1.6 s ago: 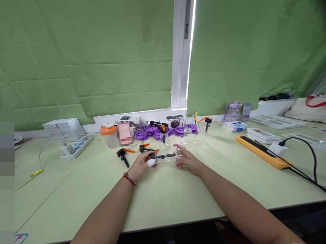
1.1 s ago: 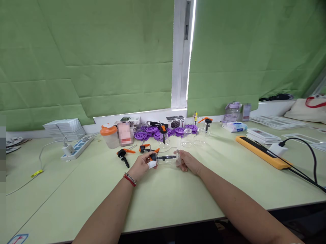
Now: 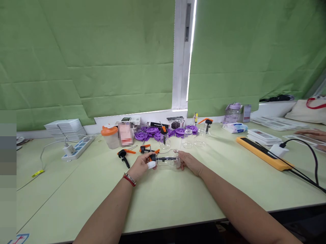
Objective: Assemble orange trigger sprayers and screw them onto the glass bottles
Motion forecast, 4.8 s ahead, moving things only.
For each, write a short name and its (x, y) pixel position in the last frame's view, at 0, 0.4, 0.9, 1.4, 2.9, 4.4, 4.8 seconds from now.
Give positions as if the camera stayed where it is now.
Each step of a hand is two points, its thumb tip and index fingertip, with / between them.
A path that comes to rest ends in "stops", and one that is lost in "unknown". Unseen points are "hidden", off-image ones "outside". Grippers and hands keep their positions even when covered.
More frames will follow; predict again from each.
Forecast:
orange and black trigger sprayer: (155, 158) (155, 158) (156, 158) (164, 149) (177, 129) stops
clear glass bottle: (170, 159) (170, 159) (169, 160) (172, 156) (178, 139) stops
orange and black trigger sprayer: (146, 149) (146, 149) (146, 149) (146, 149) (146, 150) (151, 156) (152, 153)
clear glass bottle: (188, 139) (188, 139) (188, 139) (188, 139) (190, 136) (178, 149) (173, 153)
left hand: (157, 163)/(158, 153) (157, 164)/(158, 154) (158, 164)/(159, 155) (160, 161)/(154, 143) (145, 157)/(146, 146) (151, 159)/(151, 152) (153, 158)/(153, 149)
right hand: (179, 153)/(172, 151) (177, 158)/(173, 149) (177, 157)/(172, 153) (170, 165)/(171, 149) (186, 138)/(189, 133) (185, 153)/(181, 142) (181, 158)/(174, 146)

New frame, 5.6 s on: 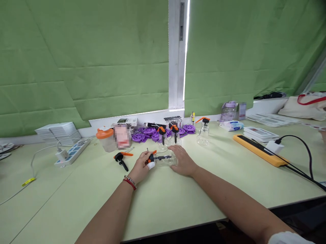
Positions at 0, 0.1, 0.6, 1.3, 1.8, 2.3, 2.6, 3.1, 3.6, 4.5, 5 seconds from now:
right hand: (173, 165)/(167, 149) (173, 166)/(169, 147) (175, 157)/(172, 149) (175, 157)/(170, 154) (174, 156)/(171, 155) (176, 152)/(171, 155) (174, 156)/(170, 150) (175, 152)/(170, 151) (175, 154)/(170, 149) (174, 155)/(170, 149) (175, 152)/(170, 152)

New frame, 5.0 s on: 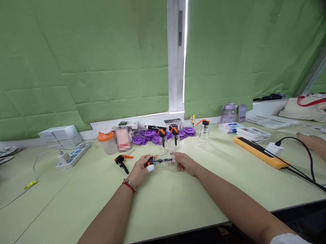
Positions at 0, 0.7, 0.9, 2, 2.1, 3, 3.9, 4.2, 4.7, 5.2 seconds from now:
orange and black trigger sprayer: (153, 161) (153, 161) (152, 160) (154, 161) (154, 160) (191, 133) (185, 129) stops
clear glass bottle: (166, 161) (166, 161) (165, 159) (166, 160) (166, 160) (189, 142) (185, 139) stops
orange and black trigger sprayer: (120, 161) (120, 161) (120, 161) (120, 161) (120, 161) (123, 160) (145, 164) (145, 164) (147, 166) (144, 161)
clear glass bottle: (204, 139) (204, 139) (204, 139) (204, 139) (204, 139) (204, 139) (204, 139) (204, 135) (202, 138) (189, 136)
left hand: (154, 166)/(156, 156) (154, 166)/(156, 156) (154, 166)/(155, 156) (155, 166)/(156, 156) (155, 165)/(156, 155) (123, 160)/(121, 153) (148, 163)/(145, 160) (149, 165)/(146, 159) (146, 174)/(150, 162) (146, 168)/(145, 157)
right hand: (175, 154)/(170, 154) (174, 155)/(170, 153) (174, 158)/(170, 150) (174, 153)/(169, 154) (174, 153)/(170, 152) (185, 145)/(193, 141) (184, 141)/(190, 138) (192, 138)/(199, 133) (198, 144)/(208, 140) (186, 143)/(195, 133)

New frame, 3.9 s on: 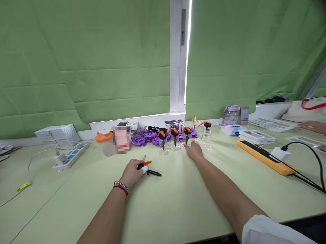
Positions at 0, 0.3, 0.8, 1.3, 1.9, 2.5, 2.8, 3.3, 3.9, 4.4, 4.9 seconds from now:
orange and black trigger sprayer: (144, 168) (145, 168) (146, 170) (143, 165) (144, 162) (149, 165) (152, 165) stops
clear glass bottle: (205, 140) (206, 138) (205, 140) (192, 139) (173, 161) (172, 165) (169, 166) (169, 167) (170, 167) (169, 165) (169, 167)
left hand: (147, 167)/(145, 163) (148, 169)/(146, 162) (145, 178)/(149, 165) (145, 172)/(145, 160) (147, 167)/(144, 158) (153, 171)/(152, 160) (155, 173)/(154, 160) (153, 166)/(156, 162) stops
right hand: (185, 143)/(191, 140) (194, 141)/(201, 136) (199, 146)/(210, 143) (188, 146)/(197, 135) (182, 168)/(174, 151) (179, 172)/(171, 154) (174, 175)/(167, 155) (175, 176)/(168, 156) (173, 166)/(173, 156) (176, 156)/(171, 152) (175, 155)/(173, 166)

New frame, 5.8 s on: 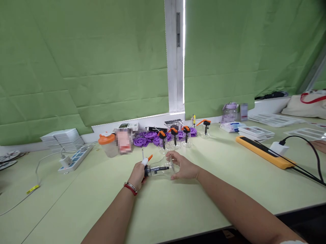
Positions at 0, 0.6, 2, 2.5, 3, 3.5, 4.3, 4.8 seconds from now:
right hand: (172, 180)/(167, 158) (170, 159)/(165, 161) (171, 164)/(167, 154) (170, 167)/(166, 155) (171, 166)/(167, 154) (171, 164)/(167, 155) (170, 162)/(167, 165) (169, 163)/(167, 164)

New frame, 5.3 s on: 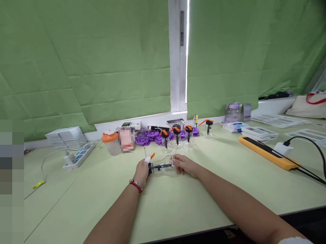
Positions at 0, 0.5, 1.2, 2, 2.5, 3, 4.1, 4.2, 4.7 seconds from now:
orange and black trigger sprayer: (151, 167) (151, 167) (151, 167) (151, 167) (152, 167) (152, 164) (151, 154) (150, 153) (148, 145)
clear glass bottle: (166, 166) (165, 166) (166, 167) (165, 165) (167, 165) (165, 165) (154, 165) (153, 163) (152, 158)
left hand: (151, 156)/(150, 164) (150, 156)/(150, 164) (151, 156)/(150, 164) (150, 156)/(149, 164) (151, 155)/(149, 164) (149, 154)/(151, 163) (159, 162)/(150, 150) (159, 163)/(149, 150) (157, 163)/(146, 151)
right hand: (172, 160)/(170, 162) (173, 163)/(170, 163) (173, 164)/(170, 163) (170, 170)/(168, 156) (170, 161)/(168, 158) (172, 158)/(169, 159) (168, 169)/(166, 162) (167, 170)/(167, 160) (171, 161)/(180, 152)

